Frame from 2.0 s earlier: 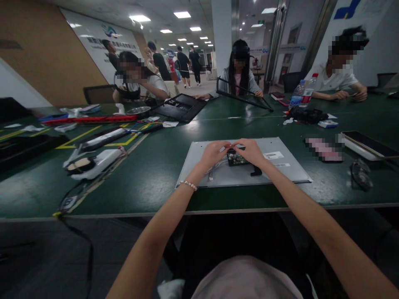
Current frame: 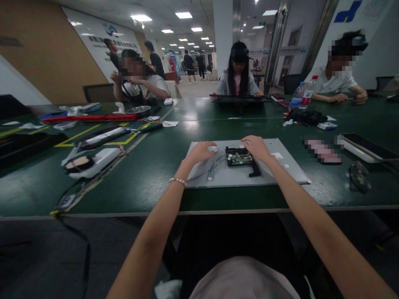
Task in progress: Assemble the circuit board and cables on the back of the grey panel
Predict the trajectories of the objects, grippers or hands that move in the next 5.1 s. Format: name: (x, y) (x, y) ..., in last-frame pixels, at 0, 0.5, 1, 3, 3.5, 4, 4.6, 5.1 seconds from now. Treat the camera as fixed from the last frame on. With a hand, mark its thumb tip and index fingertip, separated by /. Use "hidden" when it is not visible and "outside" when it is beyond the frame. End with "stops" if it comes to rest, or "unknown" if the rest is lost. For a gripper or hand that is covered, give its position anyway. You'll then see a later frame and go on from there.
grey metal panel: (243, 163) (243, 163) (243, 163) (243, 163) (243, 163) (243, 163) (235, 163) (217, 163)
circuit board in black bracket: (239, 158) (239, 158) (239, 158) (239, 158) (239, 158) (239, 158) (236, 158) (177, 155)
grey cable bundle: (212, 167) (212, 167) (212, 167) (210, 169) (210, 168) (211, 168) (139, 163) (139, 163)
white tape strip: (213, 149) hidden hidden hidden hidden hidden (150, 158) (150, 158)
left hand: (213, 152)/(217, 146) (215, 151)/(217, 153) (223, 150)/(226, 151) (220, 168)/(217, 160) (220, 168)/(217, 160) (220, 167)/(217, 160) (241, 167)/(239, 161) (250, 181)/(252, 172)
right hand: (245, 143)/(240, 143) (239, 146)/(233, 144) (230, 149)/(226, 147) unknown

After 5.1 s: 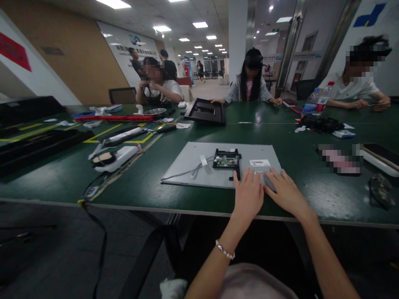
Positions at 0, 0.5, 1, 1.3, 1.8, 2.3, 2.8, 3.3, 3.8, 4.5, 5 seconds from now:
grey metal panel: (227, 165) (210, 165) (199, 162) (193, 160) (193, 158) (193, 158) (193, 158) (193, 158) (193, 158) (195, 161) (203, 165)
circuit board in black bracket: (226, 160) (226, 160) (226, 160) (226, 160) (190, 149) (186, 147) (190, 146) stops
grey cable bundle: (197, 169) (197, 169) (197, 169) (197, 169) (197, 169) (197, 169) (169, 149) (172, 147) (209, 159) stops
left hand: (260, 185)/(262, 176) (254, 182)/(255, 169) (251, 181)/(252, 169) (220, 167)/(218, 155) (198, 152)/(194, 148) (185, 146)/(183, 143) (166, 151)/(166, 148) (163, 142)/(165, 142) (186, 135)/(189, 135) (173, 145)/(172, 141) (168, 150)/(165, 148)
right hand: (265, 187)/(266, 174) (250, 191)/(242, 173) unknown

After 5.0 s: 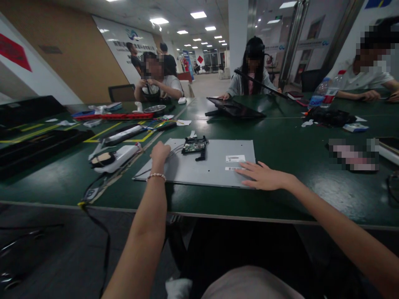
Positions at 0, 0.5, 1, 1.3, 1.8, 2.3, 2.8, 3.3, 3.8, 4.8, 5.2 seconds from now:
grey metal panel: (205, 163) (217, 164) (228, 165) (234, 164) (240, 164) (243, 165) (246, 166) (249, 165) stops
circuit board in black bracket: (195, 146) (195, 146) (195, 146) (195, 146) (195, 146) (195, 146) (195, 146) (195, 146) (195, 146) (239, 149) (243, 151)
left hand: (168, 148)/(165, 147) (170, 147)/(169, 150) (182, 148)/(178, 150) (189, 149)/(183, 151) (194, 149)/(189, 151) (197, 149)/(191, 152) (198, 149)/(193, 152) (201, 149)/(196, 152) (204, 148)/(199, 151) (203, 147)/(200, 150) (226, 152)/(228, 136)
right hand: (242, 181)/(236, 169) (266, 137)/(263, 136) (278, 134)/(278, 134) (281, 134)/(280, 133) (279, 138)/(283, 133) (279, 142)/(283, 135) (276, 149)/(280, 140) (278, 150)/(282, 142) (279, 151)/(283, 144) (254, 164)/(251, 160) (255, 165)/(253, 164)

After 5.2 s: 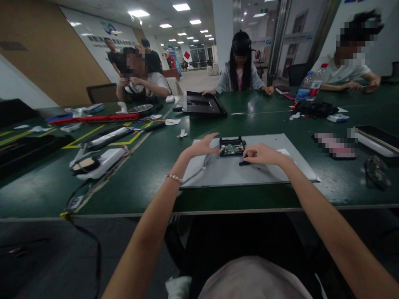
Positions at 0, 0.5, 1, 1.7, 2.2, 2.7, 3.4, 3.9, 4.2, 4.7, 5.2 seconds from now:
circuit board in black bracket: (232, 148) (233, 149) (240, 153) (238, 149) (237, 147) (237, 149) (241, 155) stops
white tape strip: (183, 134) (183, 134) (183, 134) (181, 133) (181, 129) (199, 134) (235, 143) (236, 141) hidden hidden hidden
left hand: (217, 150)/(218, 134) (224, 159)/(227, 139) (233, 166)/(237, 140) (181, 138)/(182, 132) (185, 135)/(186, 135) (187, 129)/(190, 131) (226, 146)/(228, 148) (229, 147)/(231, 138) (229, 146)/(234, 136) (222, 144)/(223, 139) (224, 144)/(225, 138)
right hand: (246, 161)/(244, 160) (250, 145)/(246, 143) (244, 160)/(242, 139) (243, 157)/(241, 139) (242, 157)/(237, 140) (243, 151)/(239, 138) (234, 144)/(230, 142) (238, 144)/(235, 142) (240, 143)/(236, 144) (249, 141)/(245, 142) (248, 144)/(244, 146)

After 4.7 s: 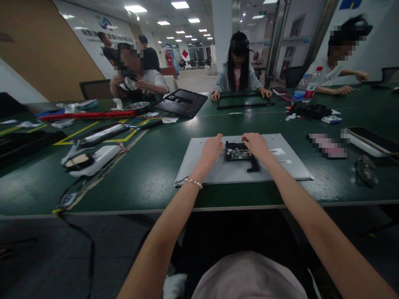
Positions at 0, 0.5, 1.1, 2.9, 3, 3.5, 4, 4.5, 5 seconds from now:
white tape strip: hidden hidden hidden (216, 145) (216, 145) (216, 145) (215, 146) (214, 148) (216, 155)
left hand: (219, 142)/(221, 138) (222, 143)/(222, 137) (226, 139)/(226, 138) (368, 280)/(350, 262) (362, 275)/(345, 263) (212, 134)/(212, 131) (211, 143)/(216, 139) (212, 143)/(215, 142) (210, 150)/(215, 150)
right hand: (246, 140)/(242, 141) (245, 143)/(241, 145) (249, 137)/(244, 138) (259, 136)/(254, 137) (259, 136)/(254, 137) (250, 134)/(245, 134) (243, 138)/(238, 136) (229, 147)/(223, 141) (224, 162)/(217, 160)

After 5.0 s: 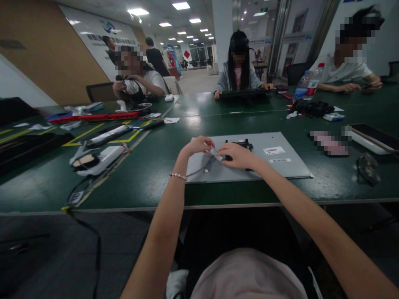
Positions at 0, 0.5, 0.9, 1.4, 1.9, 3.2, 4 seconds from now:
grey metal panel: (241, 156) (241, 156) (241, 156) (241, 156) (241, 156) (239, 157) (211, 157)
left hand: (210, 149)/(215, 149) (207, 151)/(211, 151) (212, 150)/(215, 148) (214, 160)/(213, 157) (215, 161)/(214, 156) (212, 144)/(210, 141) unknown
right hand: (223, 161)/(216, 159) (221, 160)/(217, 164) (221, 161)/(216, 165) (220, 164)/(220, 167) unknown

